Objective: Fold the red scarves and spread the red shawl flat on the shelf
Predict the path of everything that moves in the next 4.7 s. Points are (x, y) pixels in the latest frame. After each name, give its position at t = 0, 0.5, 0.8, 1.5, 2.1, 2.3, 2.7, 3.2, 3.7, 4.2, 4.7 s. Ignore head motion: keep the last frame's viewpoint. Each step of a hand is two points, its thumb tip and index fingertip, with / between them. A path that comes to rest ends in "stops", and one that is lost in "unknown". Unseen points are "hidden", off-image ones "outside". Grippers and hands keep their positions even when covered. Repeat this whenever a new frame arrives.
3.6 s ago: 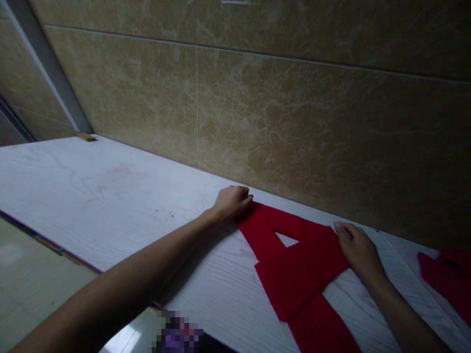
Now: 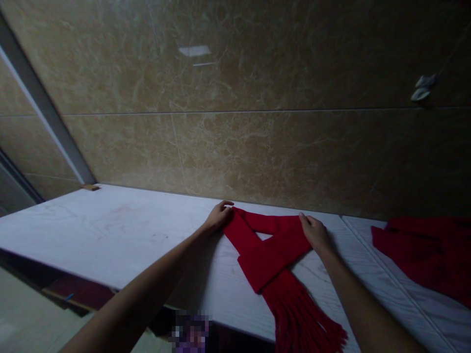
left hand: (232, 209)/(234, 206) (234, 209)/(235, 208) (235, 208)/(235, 209) (238, 208)/(233, 218) (238, 207)/(230, 216) (238, 207)/(230, 216) (238, 207)/(231, 217) (238, 208)/(232, 217) (235, 206)/(234, 209) (247, 222)/(249, 214) (234, 206)/(235, 205)
right hand: (299, 213)/(301, 227) (296, 214)/(300, 227) (296, 213)/(299, 226) (296, 213)/(300, 227) (294, 211)/(302, 225) (295, 211)/(302, 225) (296, 211)/(302, 225) (295, 211)/(301, 225) (297, 210)/(301, 223) (289, 218)/(284, 216) (310, 205)/(303, 210)

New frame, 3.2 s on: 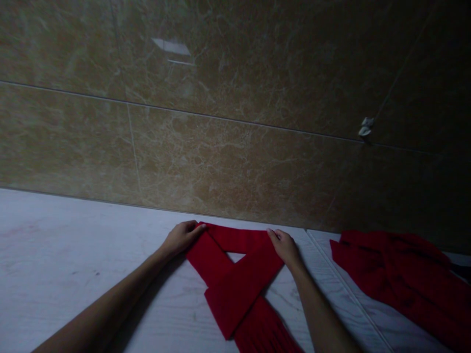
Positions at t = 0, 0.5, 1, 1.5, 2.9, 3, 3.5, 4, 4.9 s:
left hand: (207, 226)/(198, 236) (204, 224)/(202, 226) (216, 243)/(219, 231) (203, 223)/(204, 222) (196, 226)/(185, 235) (199, 227)/(186, 236) (221, 249)/(209, 262) (223, 248)/(210, 259) (232, 264)/(238, 266)
right hand: (268, 228)/(272, 242) (269, 227)/(273, 240) (261, 234)/(256, 232) (282, 222)/(274, 226) (285, 231)/(292, 241) (284, 230)/(292, 241) (283, 229)/(293, 240) (281, 229)/(292, 241) (239, 250)/(232, 237)

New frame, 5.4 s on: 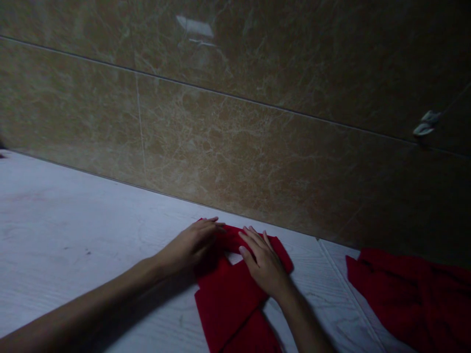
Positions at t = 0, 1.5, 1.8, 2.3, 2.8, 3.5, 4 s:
left hand: (213, 243)/(229, 235) (168, 199)/(154, 206) (179, 202)/(165, 210) (189, 214)/(175, 220) (190, 217)/(177, 222) (197, 221)/(182, 227) (199, 222)/(185, 230)
right hand: (241, 248)/(235, 233) (282, 234)/(275, 237) (283, 235)/(278, 238) (283, 237)/(291, 262) (283, 237)/(290, 262) (294, 239)/(299, 264) (298, 239)/(305, 262)

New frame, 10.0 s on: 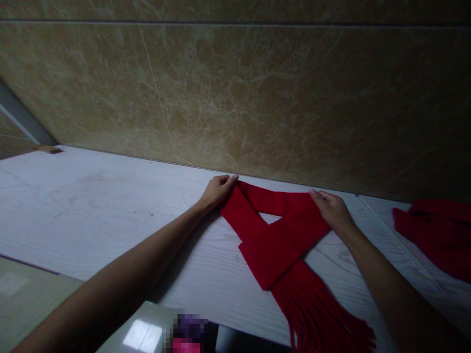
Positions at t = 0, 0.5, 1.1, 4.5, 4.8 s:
right hand: (309, 190)/(313, 206) (309, 190)/(311, 205) (308, 190)/(313, 205) (315, 191)/(313, 195) (316, 191)/(313, 195)

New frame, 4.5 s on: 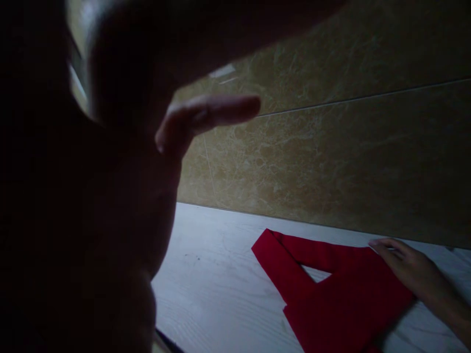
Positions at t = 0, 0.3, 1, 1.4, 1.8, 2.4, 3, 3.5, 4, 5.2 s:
red fringed scarf folded into a loop: (335, 302) (331, 303) (333, 308) (337, 314) (333, 310) stops
right hand: (366, 242)/(366, 246) (367, 242)/(366, 246) (364, 241)/(365, 248) (362, 243)/(363, 250) (355, 245)/(358, 254) (352, 244)/(366, 262) (357, 241)/(367, 258) stops

